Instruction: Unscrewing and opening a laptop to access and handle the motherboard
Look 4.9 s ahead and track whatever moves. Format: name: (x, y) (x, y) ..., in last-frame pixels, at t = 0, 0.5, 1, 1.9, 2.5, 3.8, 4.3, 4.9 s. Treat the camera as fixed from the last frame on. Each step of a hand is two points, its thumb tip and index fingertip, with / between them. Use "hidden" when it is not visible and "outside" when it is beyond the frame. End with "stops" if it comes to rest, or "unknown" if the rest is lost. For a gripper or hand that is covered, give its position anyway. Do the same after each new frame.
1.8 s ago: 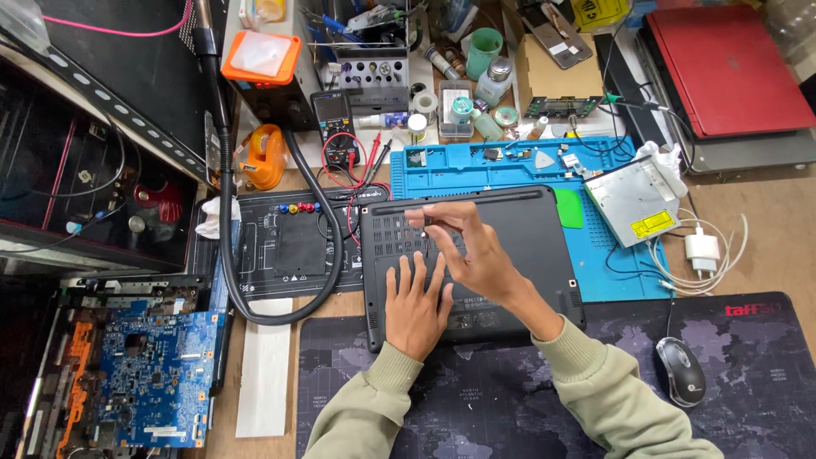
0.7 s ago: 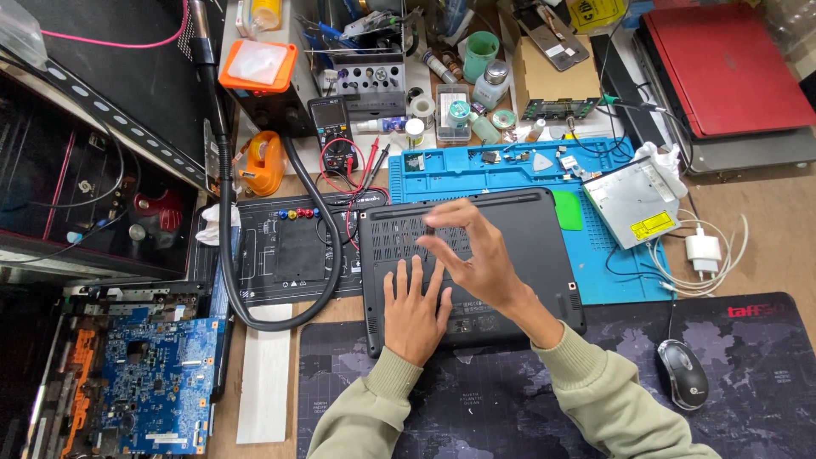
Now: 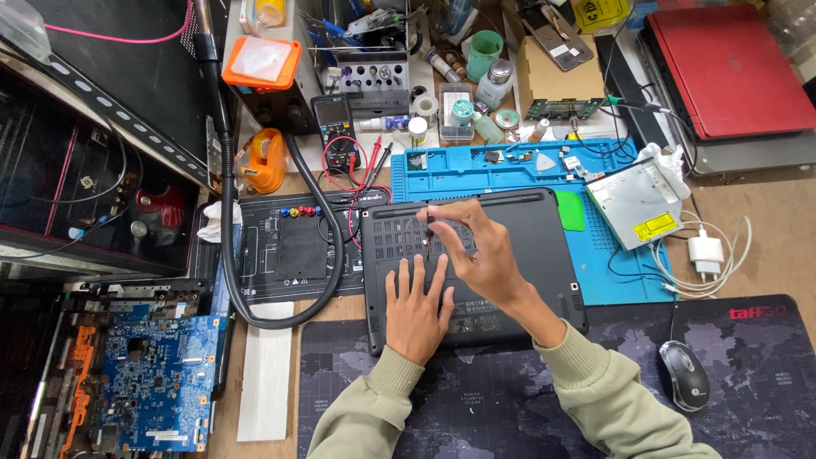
black precision screwdriver: (428, 228) (433, 229) (428, 232) (429, 232) (458, 236) (496, 222) (500, 222) (473, 160)
left hand: (450, 290)/(444, 257) (450, 290)/(443, 260) (450, 290)/(443, 258) (450, 289)/(442, 261) (437, 284)/(424, 274) (484, 251)/(495, 257) (490, 250)/(498, 261) (463, 184)/(457, 199)
right hand: (432, 228)/(429, 212) (425, 234)/(435, 219) (427, 229)/(426, 219) (428, 234)/(426, 218) (465, 235)/(476, 211) (610, 212)/(648, 179) (621, 209)/(689, 175) (618, 212)/(691, 169)

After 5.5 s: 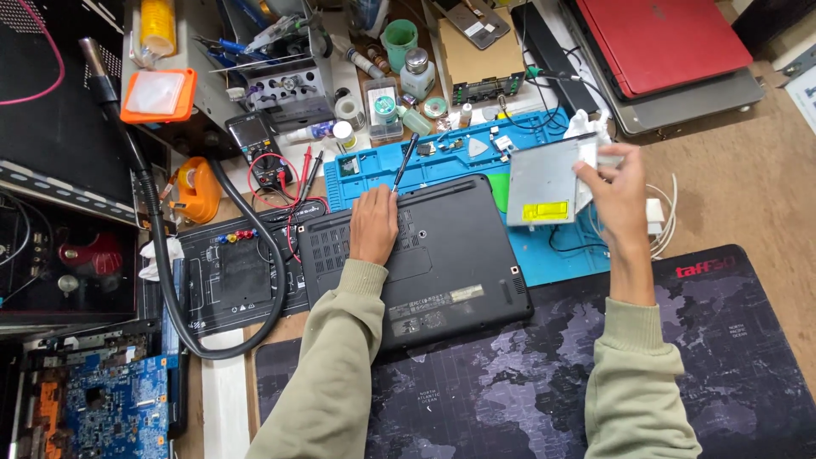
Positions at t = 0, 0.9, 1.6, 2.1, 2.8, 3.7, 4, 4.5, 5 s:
black precision screwdriver: (403, 166) (410, 172) (414, 178) (414, 181) (416, 182) (416, 184) (416, 184) (337, 217) (309, 221)
silver optical drive with yellow label: (551, 182) (539, 185) (550, 211) (541, 214) (535, 218) (517, 222) (500, 217) (503, 223) (504, 224)
left hand: (394, 193)/(392, 205) (398, 202)/(395, 212) (400, 211)/(395, 217) (401, 212)/(396, 217) (403, 213)/(397, 216) (402, 214)/(397, 217) (402, 214)/(398, 218) (324, 252)/(327, 258) (307, 258)/(315, 266)
right hand: (572, 163)/(598, 144) (575, 181)/(561, 172) (574, 205)/(588, 171) (564, 208)/(573, 173) (566, 207)/(568, 183) (541, 216)/(540, 195) (497, 227)/(506, 207) (493, 233)/(509, 210) (495, 234)/(513, 218)

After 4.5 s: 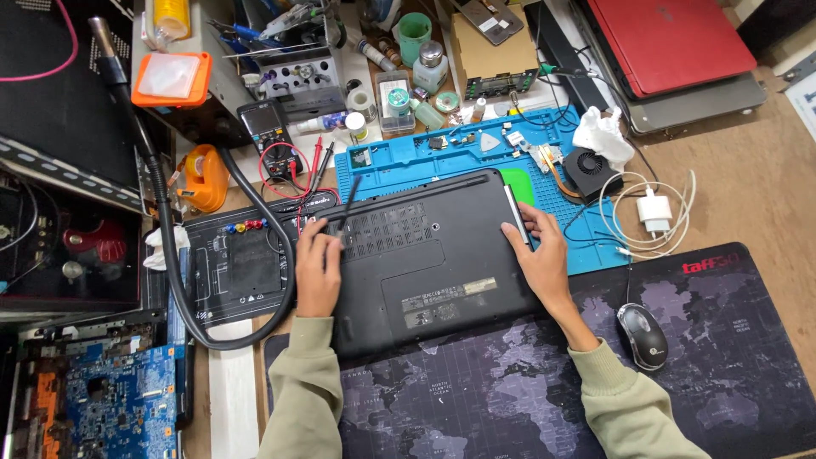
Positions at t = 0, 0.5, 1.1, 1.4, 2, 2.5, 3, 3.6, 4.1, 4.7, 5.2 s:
black precision screwdriver: (348, 208) (320, 210) (320, 209) (320, 210) (323, 210) (330, 215) (331, 219) stops
left hand: (334, 242)/(336, 249) (317, 248)/(325, 257) (315, 248)/(324, 256) (316, 248)/(324, 256) (320, 247)/(326, 254) (323, 251)/(329, 259) (324, 254)/(329, 263) (324, 256)/(329, 265) (327, 260)/(331, 268) stops
right hand: (505, 226)/(520, 204) (506, 227)/(524, 212) (511, 225)/(522, 209) (515, 224)/(520, 210) (502, 232)/(514, 213) (502, 232)/(513, 215) (501, 230)/(515, 195) (501, 231)/(517, 198) (501, 204)/(527, 172) (493, 187)/(512, 160) (492, 193)/(509, 158)

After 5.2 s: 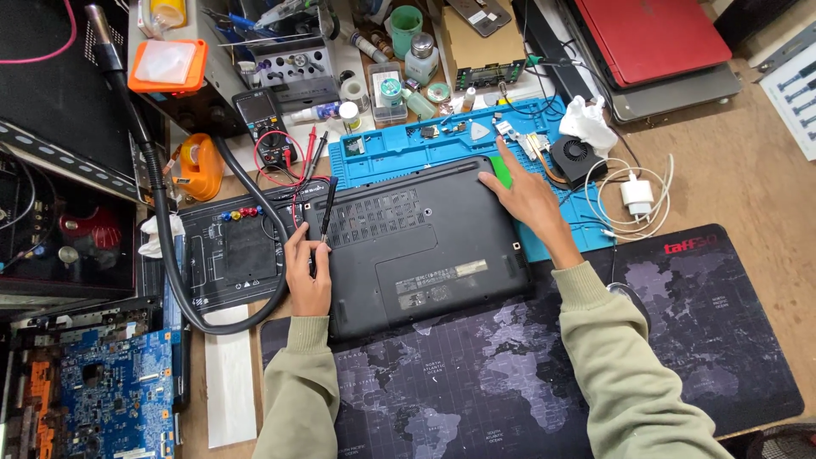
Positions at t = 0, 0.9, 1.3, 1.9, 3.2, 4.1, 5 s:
black precision screwdriver: (328, 209) (396, 234) (416, 240) (446, 196) (452, 191) (405, 210) (405, 211)
left hand: (322, 247)/(327, 253) (388, 260)/(386, 269) (409, 268)/(409, 270) (377, 231)/(382, 235) (358, 170)/(359, 176) (353, 202)/(346, 191) (355, 204)/(348, 190)
right hand: (483, 176)/(499, 143) (421, 232)/(412, 199) (432, 224)/(420, 207) (447, 205)/(440, 204) (452, 200)/(442, 201) (430, 219)/(425, 214) (430, 216)/(425, 213)

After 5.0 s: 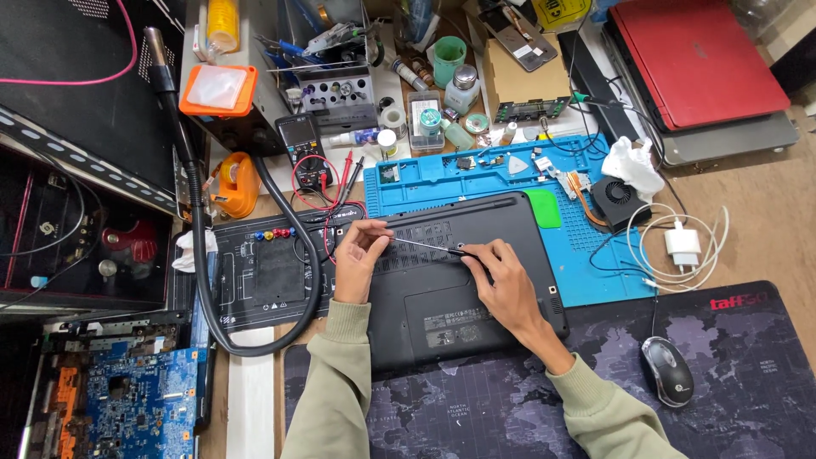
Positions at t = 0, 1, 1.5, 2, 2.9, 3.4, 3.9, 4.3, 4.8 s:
black precision screwdriver: (441, 249) (442, 250) (444, 250) (475, 235) (520, 194) (549, 176) (558, 181) (566, 204) (500, 225)
left hand: (389, 236)/(383, 222) (391, 237)/(385, 220) (404, 244)/(380, 210) (414, 245)/(402, 217) (429, 277)/(419, 242) (433, 296)/(416, 259) (435, 306)/(416, 268) stops
right hand: (467, 256)/(462, 252) (463, 259)/(463, 259) (466, 258)/(464, 259) (491, 244)/(477, 245) (531, 216)/(535, 200) (570, 199)/(612, 180) (573, 195)/(625, 174) (564, 196)/(630, 180) (509, 222)/(541, 199)

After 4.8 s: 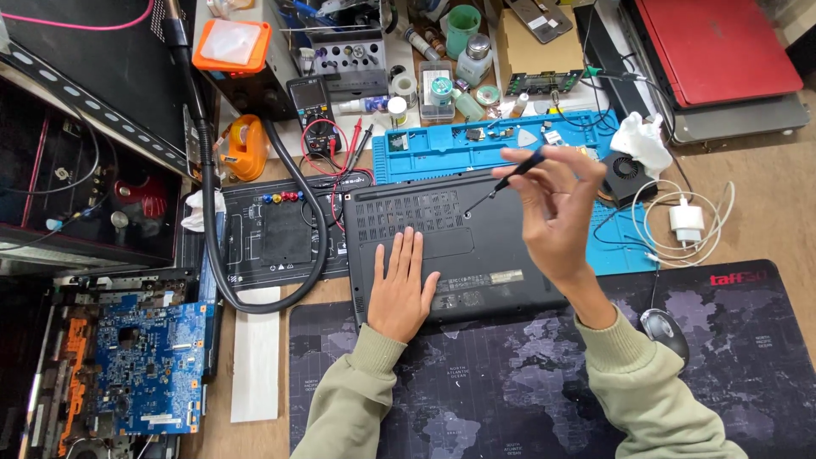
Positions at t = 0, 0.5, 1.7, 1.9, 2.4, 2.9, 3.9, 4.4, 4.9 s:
black precision screwdriver: (509, 179) (489, 186) (485, 189) (480, 183) (481, 190) (481, 185) (476, 188) (480, 194) (473, 196)
left hand: (438, 273)/(422, 235) (439, 273)/(422, 235) (440, 273)/(423, 234) (440, 272)/(424, 234) (447, 245)/(431, 205) stops
right hand: (517, 177)/(551, 150) (498, 185)/(508, 162) (487, 178)/(499, 163) (486, 176)/(487, 162) (484, 180)/(503, 168) (487, 174)/(490, 160) (487, 179)/(485, 165) (482, 186)/(496, 177) (472, 189)/(479, 180)

